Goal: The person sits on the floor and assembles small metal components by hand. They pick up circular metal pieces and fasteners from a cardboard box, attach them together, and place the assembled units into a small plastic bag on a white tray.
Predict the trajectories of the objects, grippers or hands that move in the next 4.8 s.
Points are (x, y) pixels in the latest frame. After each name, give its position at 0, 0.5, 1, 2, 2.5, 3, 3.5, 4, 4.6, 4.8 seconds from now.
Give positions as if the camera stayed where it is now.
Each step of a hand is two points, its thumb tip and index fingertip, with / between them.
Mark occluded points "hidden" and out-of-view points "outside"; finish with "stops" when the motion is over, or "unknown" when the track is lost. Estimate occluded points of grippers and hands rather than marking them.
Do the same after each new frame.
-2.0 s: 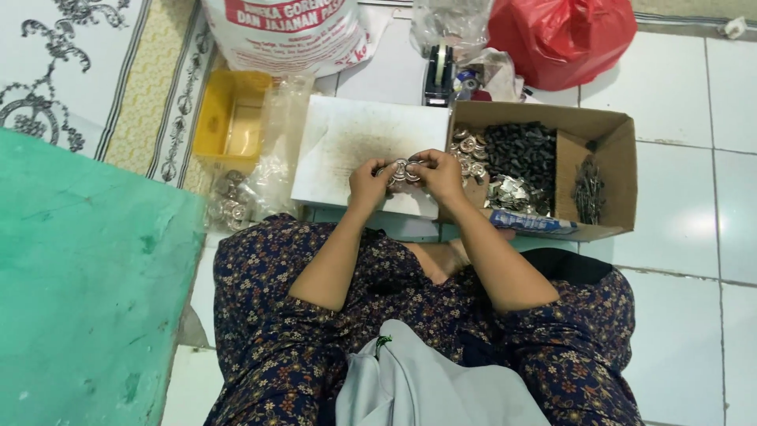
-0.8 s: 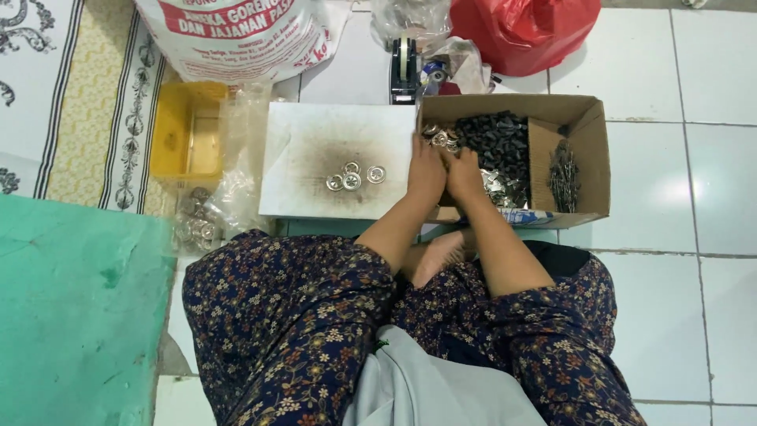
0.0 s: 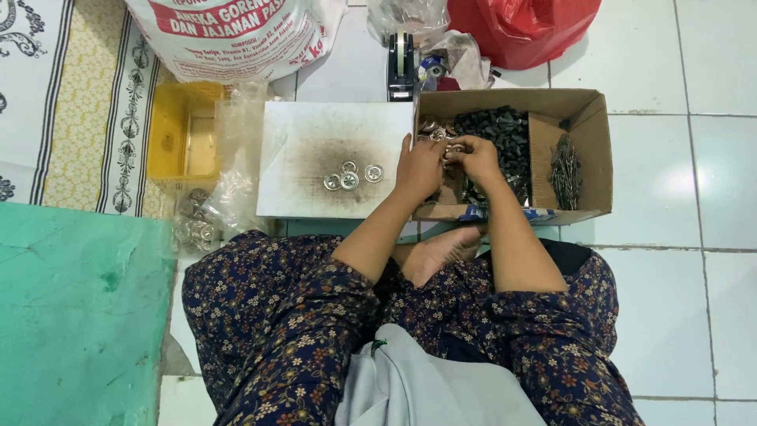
bunch of silver metal discs: (450, 148) (430, 151) (376, 175) (355, 167) (355, 167) (355, 167) (355, 167) (355, 167) (355, 167) hidden
bunch of silver metal discs: hidden hidden hidden hidden hidden (445, 155) (446, 146) (427, 154) (414, 150) (389, 160)
left hand: (437, 162)/(445, 145) (427, 159)/(420, 154) (372, 176)/(366, 174) (347, 162)/(342, 149) (433, 164)/(435, 167) (437, 160)/(440, 163) (447, 145)/(440, 141) (424, 148)/(418, 143) (418, 155)/(409, 143) (383, 160)/(373, 146)
right hand: (445, 157)/(447, 144) (432, 160)/(439, 143) (373, 192)/(380, 167) (418, 147)/(427, 136) (444, 170)/(446, 150) (443, 163)/(440, 163) (448, 156)/(454, 137) (436, 155)/(439, 148) (421, 143)/(428, 145) (388, 153)/(394, 152)

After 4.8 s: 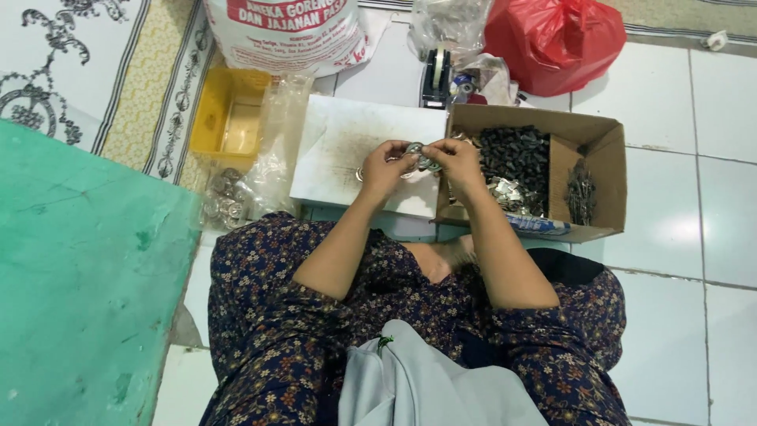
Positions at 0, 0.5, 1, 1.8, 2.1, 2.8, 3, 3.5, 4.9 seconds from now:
bunch of silver metal discs: (421, 156) (372, 156) (372, 156) (372, 156) (372, 156) (372, 156) (372, 156) hidden hidden
bunch of silver metal discs: hidden hidden hidden hidden hidden (467, 151) (459, 150) (396, 161) (368, 160)
left hand: (416, 155)/(407, 142) (347, 151)/(341, 141) (435, 150)/(438, 137) (455, 175)/(457, 176) (457, 169)/(460, 173) (471, 151)/(467, 146) (458, 153)/(450, 142) (392, 163)/(382, 150) (460, 171)/(459, 174)
right hand: (421, 149)/(427, 150) (401, 150)/(407, 136) (475, 160)/(479, 149) (473, 167)/(469, 156) (464, 170)/(463, 162) (471, 159)/(472, 151) (470, 155)/(475, 152) (406, 166)/(413, 159) (473, 177)/(481, 169)

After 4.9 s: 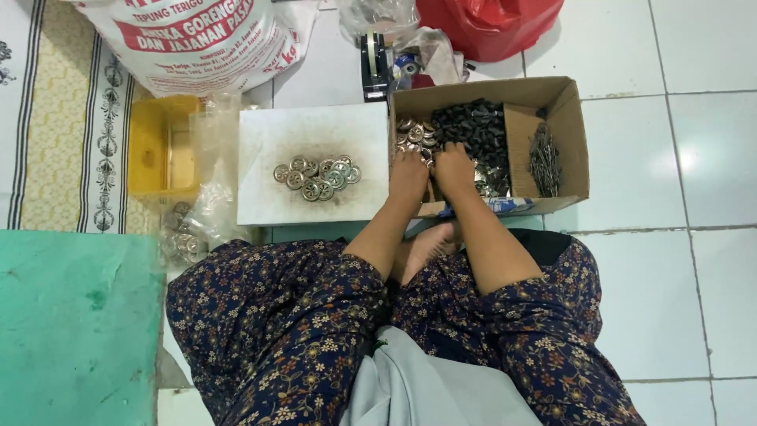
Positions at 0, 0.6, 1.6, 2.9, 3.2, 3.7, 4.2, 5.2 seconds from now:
bunch of silver metal discs: hidden (426, 163) (397, 155) (319, 175) stops
left hand: (416, 169)/(417, 171) (412, 154)/(413, 155) (380, 155)/(378, 155) (419, 168)/(420, 160) (414, 172)/(408, 168) (412, 164)/(414, 163) (421, 151)/(417, 138) (412, 142)/(412, 155)
right hand: (433, 171)/(440, 161) (426, 179)/(420, 167) (399, 155)/(405, 145) (431, 157)/(433, 143) (430, 170)/(424, 150) (423, 160)/(417, 153) (427, 153)/(431, 136) (436, 130)/(436, 144)

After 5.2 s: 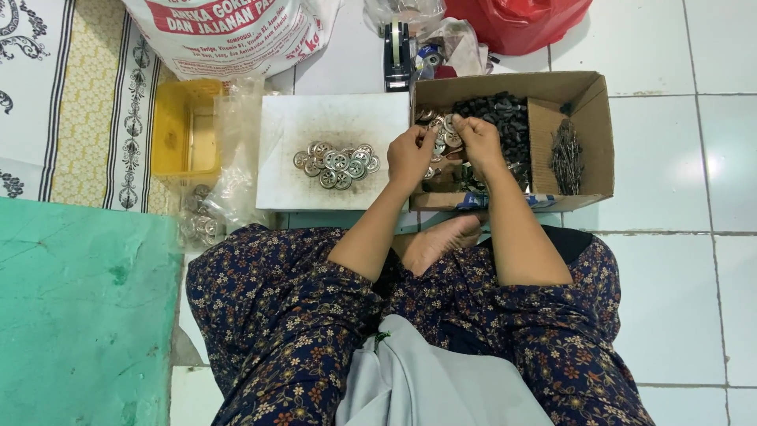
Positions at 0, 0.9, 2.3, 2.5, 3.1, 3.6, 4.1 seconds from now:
bunch of silver metal discs: (445, 135) (376, 152) (339, 147) stops
bunch of silver metal discs: hidden hidden hidden hidden hidden (446, 135) (429, 133)
left hand: (434, 128)/(433, 142) (361, 149)/(359, 161) (432, 177)/(429, 173) (430, 176)/(428, 173) (433, 160)/(436, 156) (444, 134)/(437, 132) (415, 146)/(409, 138)
right hand: (457, 118)/(456, 133) (374, 138)/(385, 150) (435, 170)/(430, 166) (433, 164)/(435, 165) (439, 160)/(442, 161) (448, 138)/(449, 126) (425, 138)/(433, 125)

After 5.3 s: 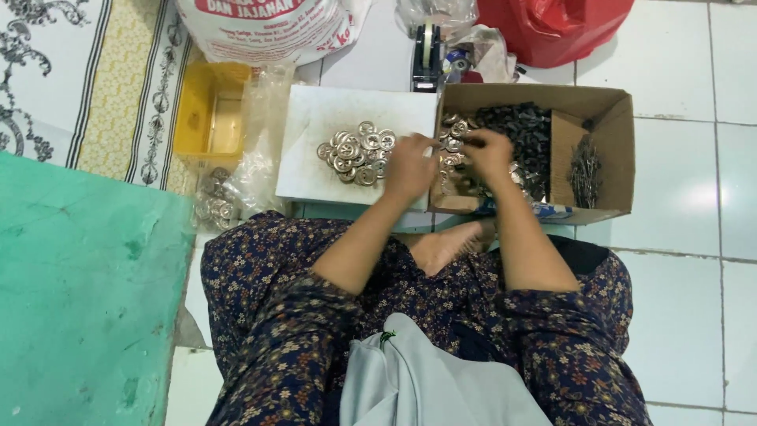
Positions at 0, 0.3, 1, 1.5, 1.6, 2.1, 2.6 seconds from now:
left hand: (437, 158)/(438, 145) (455, 173)/(449, 165) (450, 172)/(442, 168) (452, 171)/(444, 165) (450, 169)/(443, 161) (455, 167)/(449, 165) (455, 169)/(447, 165)
right hand: (459, 151)/(462, 139) (451, 168)/(456, 154) (444, 177)/(445, 175) (458, 167)/(453, 159) stops

